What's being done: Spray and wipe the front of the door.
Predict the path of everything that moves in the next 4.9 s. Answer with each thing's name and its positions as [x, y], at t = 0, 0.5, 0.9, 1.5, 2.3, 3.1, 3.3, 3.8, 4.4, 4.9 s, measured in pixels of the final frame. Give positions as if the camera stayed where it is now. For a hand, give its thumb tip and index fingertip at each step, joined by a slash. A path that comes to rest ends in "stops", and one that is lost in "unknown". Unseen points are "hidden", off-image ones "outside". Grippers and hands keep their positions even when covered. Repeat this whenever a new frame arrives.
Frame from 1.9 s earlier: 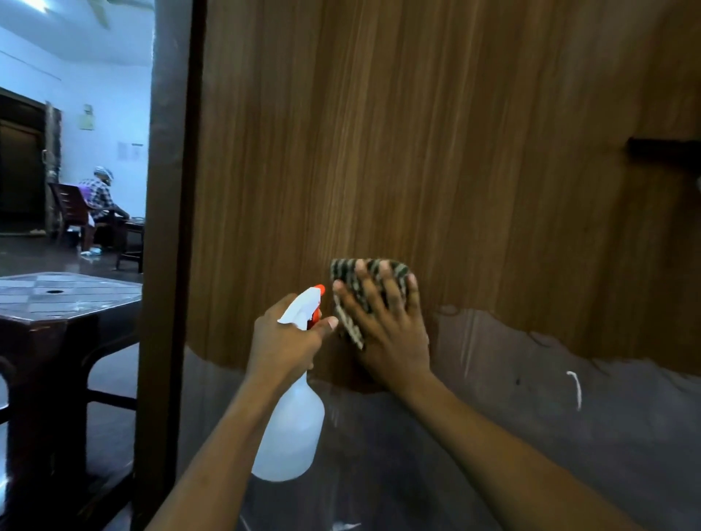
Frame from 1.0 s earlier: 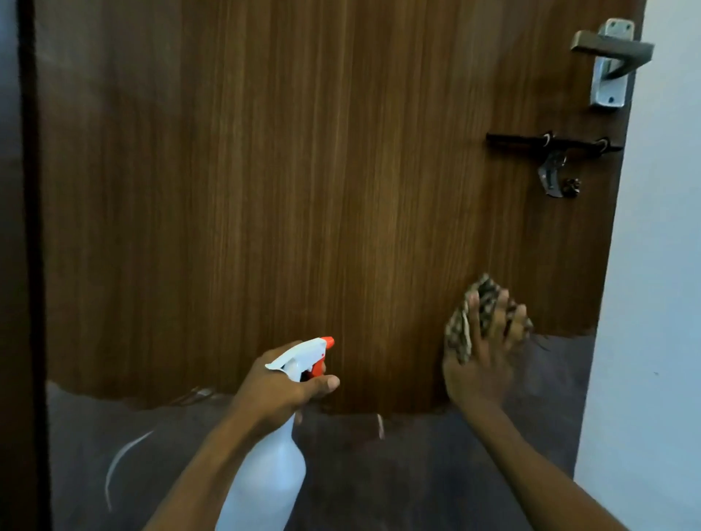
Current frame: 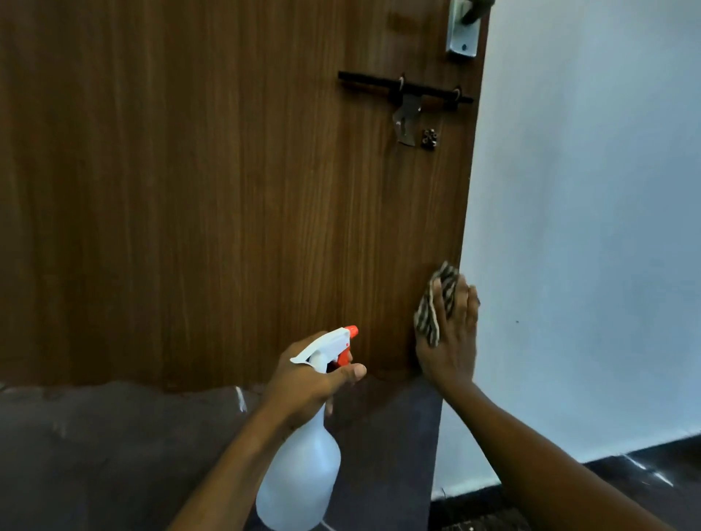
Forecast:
white spray bottle with red nozzle: [303, 447] outside outside outside outside outside outside outside outside outside
checkered cleaning cloth: [438, 301] [455, 381] [391, 406] [343, 452] [315, 421] [270, 428] [134, 411] [18, 421] outside outside
left hand: [361, 359]/[336, 332] [423, 452]/[388, 410] [369, 493]/[338, 451] [268, 515]/[232, 478] [263, 515]/[237, 488] outside/[60, 515] [23, 488]/outside outside outside outside
right hand: [421, 317]/[444, 276] [435, 396]/[447, 363] [363, 435]/[361, 396] [326, 475]/[315, 444] [293, 460]/[285, 416] [243, 463]/[240, 410] [122, 446]/[92, 408] [7, 453]/outside outside outside

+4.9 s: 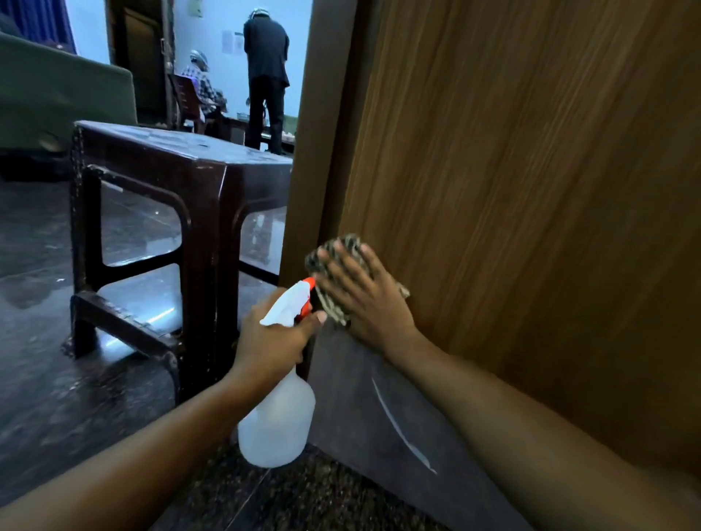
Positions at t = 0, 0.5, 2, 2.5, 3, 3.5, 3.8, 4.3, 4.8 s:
white spray bottle with red nozzle: [280, 394] [262, 408] outside outside outside outside outside outside outside
checkered cleaning cloth: [343, 272] [325, 315] [551, 404] [641, 456] outside outside outside outside outside
left hand: [324, 314]/[314, 295] [310, 325]/[302, 298] [461, 464]/[456, 450] [542, 510]/[534, 494] outside outside outside outside outside
right hand: [337, 303]/[320, 265] [310, 342]/[297, 304] [505, 404]/[537, 378] [573, 446]/[635, 429] outside outside outside outside outside

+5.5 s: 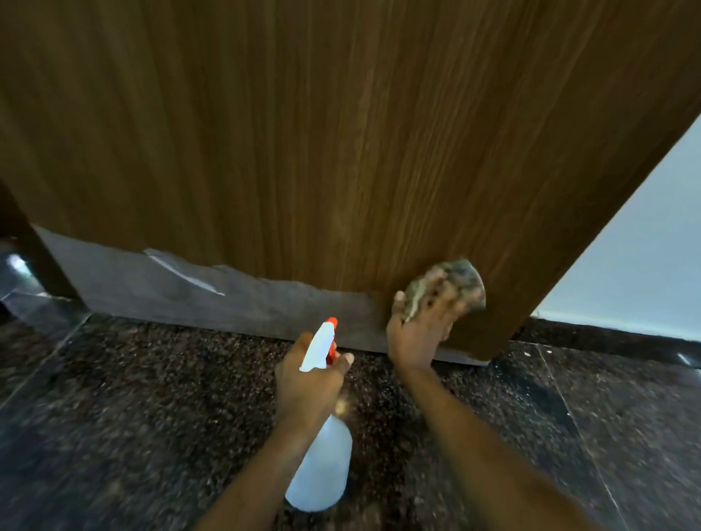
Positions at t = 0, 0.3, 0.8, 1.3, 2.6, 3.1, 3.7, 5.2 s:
white spray bottle with red nozzle: [323, 438] [297, 452] [212, 439] [138, 446] outside outside [85, 374] [296, 393]
checkered cleaning cloth: [447, 287] [382, 330] [303, 316] [208, 313] [76, 315] [72, 324] [199, 334] hidden
left hand: [350, 350]/[337, 343] [321, 360]/[309, 354] [237, 341]/[218, 333] [151, 338]/[130, 322] outside outside [93, 292]/[68, 288] [340, 326]/[329, 306]
right hand: [398, 290]/[435, 262] [395, 349]/[363, 335] [320, 335]/[283, 320] [221, 335]/[178, 316] [99, 337]/[55, 319] [96, 354]/[44, 339] [233, 350]/[190, 348] unknown

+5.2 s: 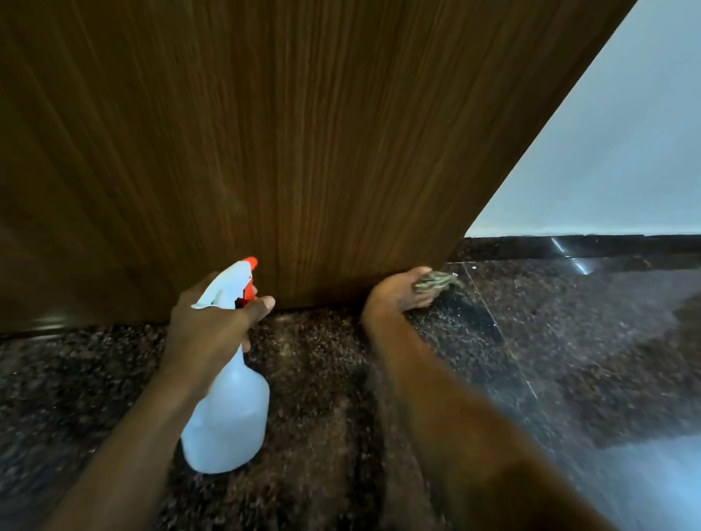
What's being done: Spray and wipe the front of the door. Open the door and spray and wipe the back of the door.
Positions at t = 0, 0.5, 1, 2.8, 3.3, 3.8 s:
white spray bottle with red nozzle: [228, 389] [200, 376] [168, 361] hidden hidden hidden

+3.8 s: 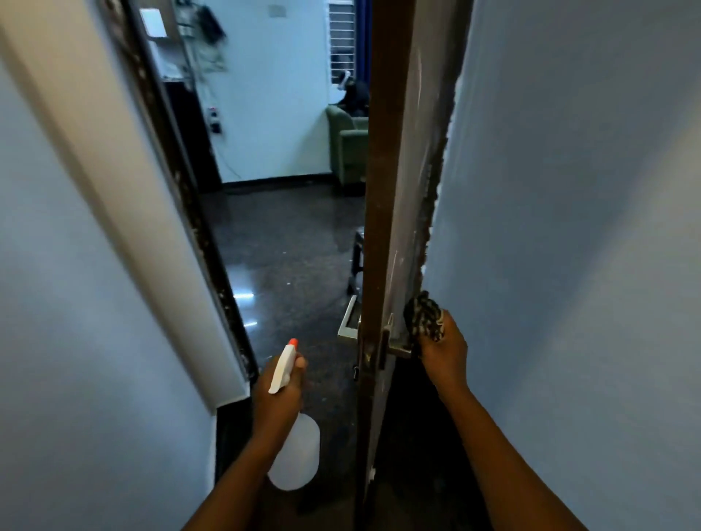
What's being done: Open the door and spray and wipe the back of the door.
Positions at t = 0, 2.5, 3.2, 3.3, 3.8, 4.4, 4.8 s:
white spray bottle with red nozzle: [295, 432] [149, 255] [116, 186] [107, 155] outside outside outside
checkered cleaning cloth: [424, 319] [211, 254] [191, 159] [182, 153] [146, 54] outside outside
brown wooden door: [396, 219] [230, 101] outside stops
left hand: [303, 362]/[302, 352] [136, 203]/[129, 205] [106, 129]/[96, 123] [91, 90]/[83, 84] outside outside outside
right hand: [416, 325]/[418, 315] [191, 224]/[197, 221] [189, 148]/[173, 146] [178, 141]/[169, 141] unknown

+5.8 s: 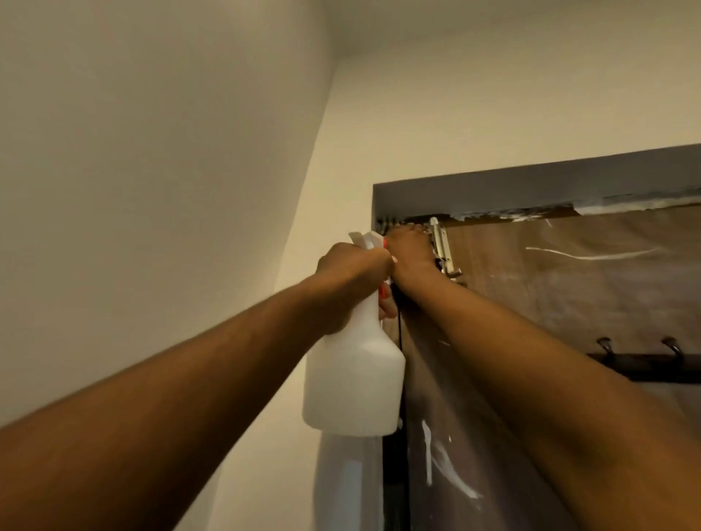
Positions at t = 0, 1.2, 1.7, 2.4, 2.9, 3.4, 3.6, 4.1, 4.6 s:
white spray bottle with red nozzle: [355, 353] [487, 476] [472, 460] [462, 453] [473, 457] [459, 463] [449, 433] [546, 430] [587, 434]
checkered cleaning cloth: [403, 228] [483, 284] [515, 316] [495, 318] [502, 325] [458, 262] [454, 282] [523, 260] [598, 275]
left hand: [391, 263]/[386, 274] [506, 359]/[485, 360] [500, 361]/[481, 359] [490, 354]/[462, 341] [502, 356]/[467, 339] [487, 360]/[459, 342] [475, 338]/[455, 324] [570, 336]/[535, 324] [624, 329]/[581, 316]
right hand: [397, 244]/[396, 243] [504, 299]/[485, 272] [520, 331]/[504, 297] [495, 340]/[486, 303] [495, 356]/[482, 318] [475, 269]/[452, 248] [466, 298]/[441, 279] [530, 261]/[530, 262] [604, 288]/[583, 264]

